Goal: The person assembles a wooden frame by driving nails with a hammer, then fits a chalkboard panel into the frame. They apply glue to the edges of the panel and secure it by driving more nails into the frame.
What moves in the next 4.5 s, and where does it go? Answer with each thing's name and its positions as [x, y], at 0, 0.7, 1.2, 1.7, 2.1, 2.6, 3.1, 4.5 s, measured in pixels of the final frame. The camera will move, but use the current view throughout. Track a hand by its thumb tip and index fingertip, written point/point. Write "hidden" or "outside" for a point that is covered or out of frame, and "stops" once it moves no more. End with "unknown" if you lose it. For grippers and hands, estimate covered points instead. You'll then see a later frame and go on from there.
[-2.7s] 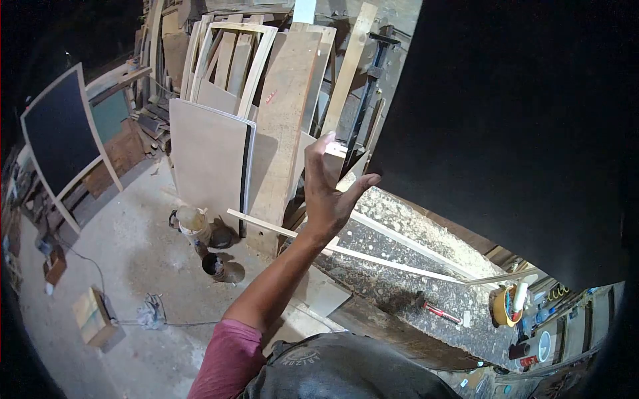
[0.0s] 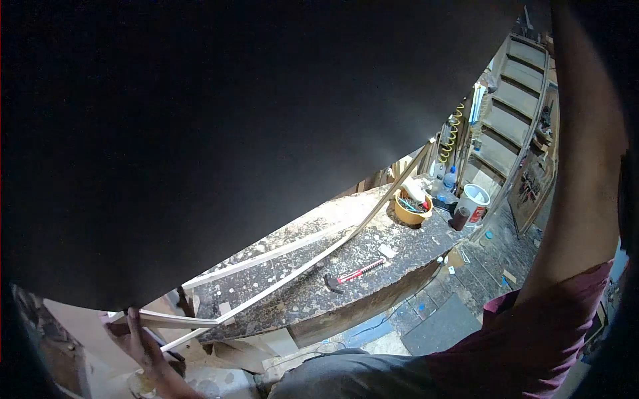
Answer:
black chalkboard panel: hidden hidden [242, 203] [254, 201] [242, 200] [265, 175] [326, 173] [364, 155]
light wooden frame: hidden hidden [288, 277] [308, 268] stops
white glue bottle with red nozzle: [414, 191] [414, 191] [414, 191] [414, 191] [414, 191] [414, 191] [414, 191] [438, 90]

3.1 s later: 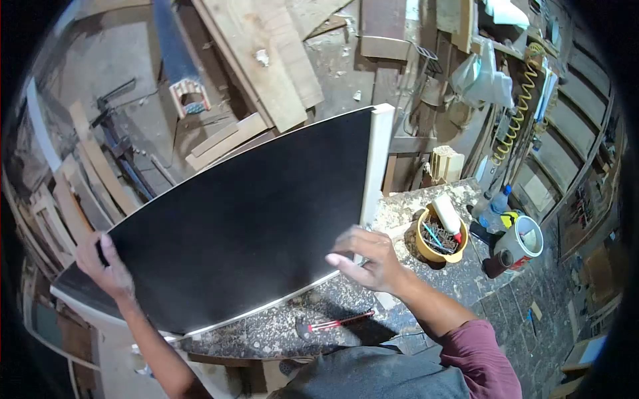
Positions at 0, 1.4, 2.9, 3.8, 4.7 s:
black chalkboard panel: [255, 234] [299, 230] [299, 248] [288, 254] [280, 276]
white glue bottle with red nozzle: [447, 215] [511, 73] [477, 60] [497, 45] [490, 52]
left hand: [104, 236]/[99, 235] [177, 241]/[160, 255] [176, 261]/[159, 265] [169, 268]/[157, 270] [177, 279]/[157, 276]
right hand: [332, 259]/[338, 252] [532, 66]/[501, 40] [495, 13]/[473, 7] outside [507, 11]/outside

